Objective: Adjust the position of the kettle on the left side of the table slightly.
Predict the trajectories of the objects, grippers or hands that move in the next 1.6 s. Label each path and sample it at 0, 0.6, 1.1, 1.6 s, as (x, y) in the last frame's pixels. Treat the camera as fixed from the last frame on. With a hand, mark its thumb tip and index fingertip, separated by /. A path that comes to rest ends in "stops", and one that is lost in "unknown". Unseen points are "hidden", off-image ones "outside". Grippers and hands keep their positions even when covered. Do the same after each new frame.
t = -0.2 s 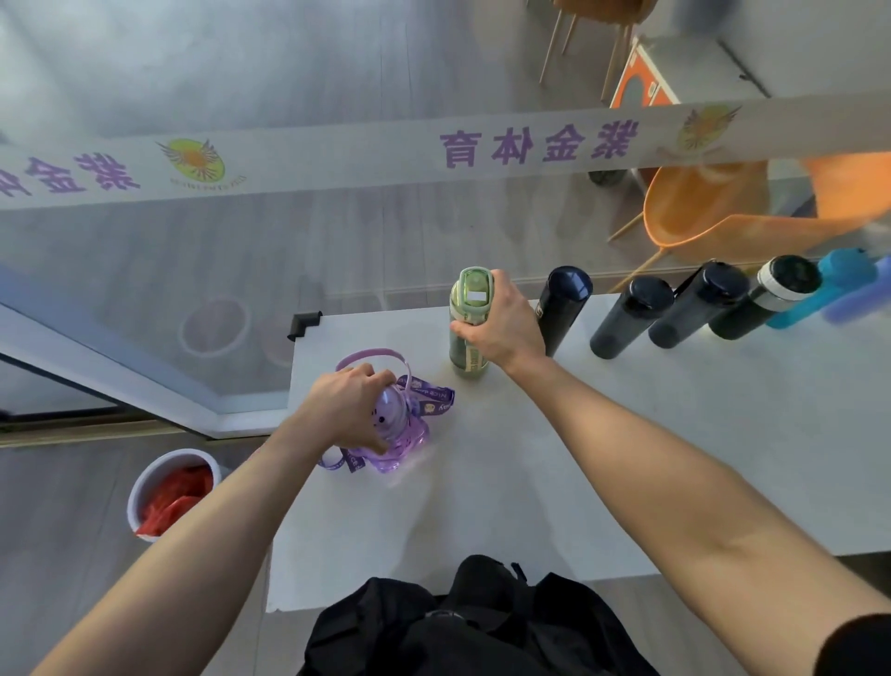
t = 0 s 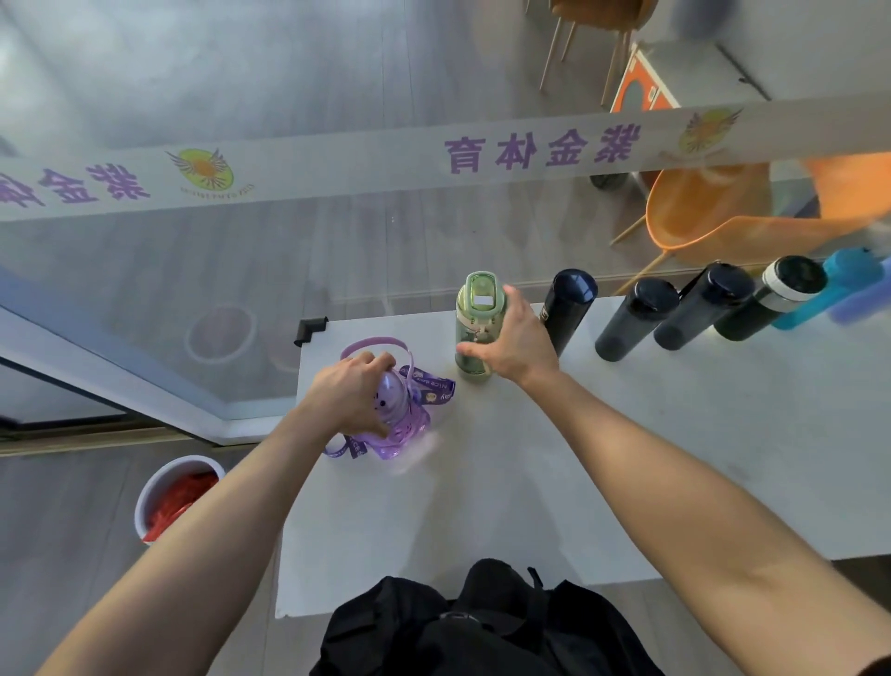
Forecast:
purple water bottle with strap: (390, 411) (388, 369) (383, 357) (388, 356)
left hand: (389, 434)/(391, 367) (396, 383)/(391, 327) (380, 373)/(387, 320) (384, 372)/(393, 318)
right hand: (458, 348)/(504, 297) (471, 458)/(483, 428) (471, 456)/(481, 428) (483, 448)/(493, 420)

